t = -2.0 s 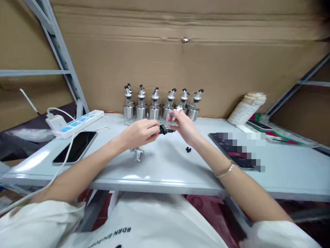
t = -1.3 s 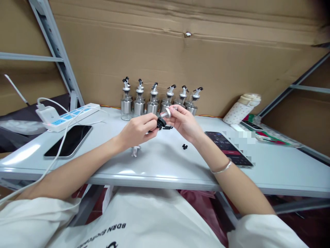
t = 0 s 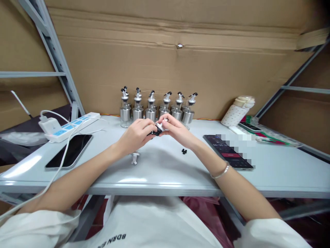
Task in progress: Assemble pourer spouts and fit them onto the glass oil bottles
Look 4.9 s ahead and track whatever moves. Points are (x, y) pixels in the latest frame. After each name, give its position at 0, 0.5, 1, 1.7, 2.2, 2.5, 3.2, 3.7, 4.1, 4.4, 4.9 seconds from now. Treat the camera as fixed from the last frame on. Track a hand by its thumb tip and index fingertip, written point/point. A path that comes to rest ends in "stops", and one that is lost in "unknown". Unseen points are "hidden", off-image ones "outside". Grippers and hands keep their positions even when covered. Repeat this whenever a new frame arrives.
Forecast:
black pourer stopper base: (157, 131) (158, 133) (158, 134) (154, 137) (153, 126) (155, 123) (158, 126) (158, 127) (162, 134) stops
silver pourer spout: (161, 127) (162, 128) (161, 127) (160, 128) (161, 123) (162, 121) (164, 125) (163, 128) (165, 133) stops
left hand: (155, 133)/(155, 132) (155, 136)/(165, 125) (156, 138)/(161, 130) (154, 138)/(162, 133) (151, 129)/(154, 125) (151, 128)/(155, 126) (152, 131)/(156, 129) (153, 133)/(157, 132) (160, 140)/(161, 140) (158, 138)/(164, 138) (159, 139)/(165, 136)
right hand: (161, 120)/(160, 123) (154, 142)/(159, 126) (152, 138)/(156, 129) (154, 136)/(151, 122) (156, 128)/(157, 121) (157, 127)/(157, 119) (158, 130)/(159, 125) (155, 133)/(158, 128) (155, 141)/(158, 135) (156, 140)/(160, 137) (158, 137)/(166, 137)

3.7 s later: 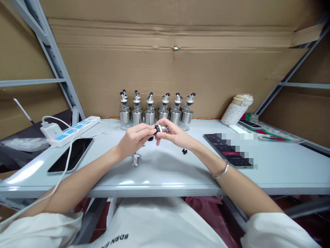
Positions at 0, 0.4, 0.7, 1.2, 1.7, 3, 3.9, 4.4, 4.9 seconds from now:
black pourer stopper base: (157, 129) (161, 136) (163, 135) (162, 134) (162, 134) (160, 135) (160, 137) (161, 136) (154, 133)
left hand: (152, 134)/(156, 133) (159, 141)/(161, 141) (158, 140)/(163, 139) (158, 141)/(164, 137) (158, 140)/(164, 137) (156, 136)/(164, 132) (156, 139)/(162, 134) (156, 138)/(163, 134) (156, 133)/(154, 129)
right hand: (155, 134)/(157, 129) (155, 143)/(158, 136) (156, 142)/(159, 138) (157, 139)/(165, 138) (156, 138)/(166, 138) (161, 139)/(155, 138) (162, 142)/(158, 139) (161, 140)/(158, 139) (153, 137)/(152, 130)

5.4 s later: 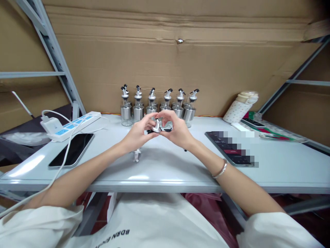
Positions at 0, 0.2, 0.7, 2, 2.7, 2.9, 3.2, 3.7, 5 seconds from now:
silver pourer spout: (157, 125) (156, 125) (155, 126) (157, 129) (159, 131) (159, 131) (160, 132) (160, 133) (157, 130)
black spout lever cap: hidden hidden (167, 130) (167, 135) (163, 125) (163, 124) (163, 125) (163, 127) (161, 125)
left hand: (159, 135)/(160, 115) (158, 134)/(160, 113) (154, 133)/(158, 120) (154, 135)/(161, 122) (157, 139)/(164, 124) (158, 139)/(163, 124) (158, 140)/(165, 127) (158, 140)/(165, 126) (156, 138)/(162, 122)
right hand: (157, 131)/(158, 116) (157, 130)/(158, 114) (173, 127)/(163, 124) (172, 133)/(169, 134) (162, 127)/(163, 124) (163, 126)/(163, 124) (162, 127)/(162, 125) (162, 127)/(163, 126) (161, 126)/(161, 124)

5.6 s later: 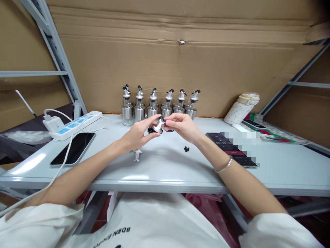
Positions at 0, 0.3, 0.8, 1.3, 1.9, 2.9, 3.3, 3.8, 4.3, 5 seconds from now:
black pourer stopper base: (152, 130) (153, 132) (155, 136) (152, 133) (152, 132) hidden hidden hidden hidden hidden
silver pourer spout: (159, 127) (162, 130) (163, 135) (157, 129) (157, 126) (154, 127) stops
black spout lever cap: (162, 120) (167, 122) (168, 126) (161, 121) (162, 120) (159, 122) (159, 122) (158, 121) stops
left hand: (160, 134)/(163, 116) (162, 140)/(168, 118) (164, 142)/(170, 122) (157, 135)/(164, 119) (154, 132)/(163, 119) (155, 130)/(162, 120) (154, 128)/(161, 120) stops
right hand: (165, 122)/(164, 121) (170, 128)/(162, 127) (171, 132)/(163, 130) (161, 127)/(158, 127) (160, 126)/(160, 130) (158, 127)/(162, 134) (157, 128)/(157, 129) (158, 125)/(157, 131) stops

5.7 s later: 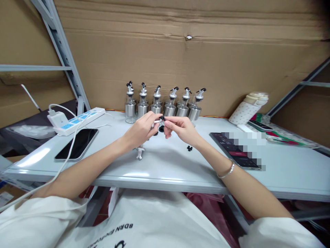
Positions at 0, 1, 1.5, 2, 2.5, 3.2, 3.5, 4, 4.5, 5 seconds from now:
left hand: (157, 124)/(163, 118) (160, 122)/(158, 122) (160, 121)/(158, 123) (160, 121)/(160, 121) (159, 121)/(159, 122) (160, 121)/(157, 121) (160, 121)/(158, 119) (160, 123)/(157, 122) (160, 123)/(158, 122) (160, 123)/(159, 115)
right hand: (164, 122)/(161, 129) (162, 125)/(161, 132) (161, 126)/(164, 134) (162, 124)/(160, 128) (162, 124)/(159, 127) (162, 124)/(159, 126) (162, 124)/(159, 126) (161, 125)/(158, 127) (162, 125)/(158, 129) (162, 125)/(155, 123)

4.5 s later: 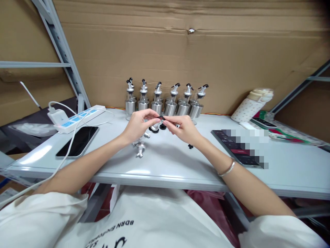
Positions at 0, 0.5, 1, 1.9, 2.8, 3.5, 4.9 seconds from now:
black pourer stopper base: (154, 130) (154, 129) (154, 130) (167, 134) (168, 135) (175, 130) (171, 125)
silver pourer spout: (157, 125) (157, 125) (157, 126) (167, 128) (166, 129) (173, 125) (170, 120)
black spout lever cap: (162, 118) (162, 118) (162, 119) (167, 119) (163, 119) (168, 117) (169, 111)
left hand: (161, 120)/(159, 119) (161, 120)/(160, 112) (161, 121)/(160, 120) (168, 121)/(160, 120) (166, 121)/(158, 120) (168, 127)/(164, 129) (159, 124)/(166, 119)
right hand: (163, 122)/(159, 126) (163, 122)/(155, 121) (162, 123)/(156, 123) (165, 115)/(163, 130) (163, 118)/(160, 131) (166, 114)/(174, 128) (169, 109)/(166, 119)

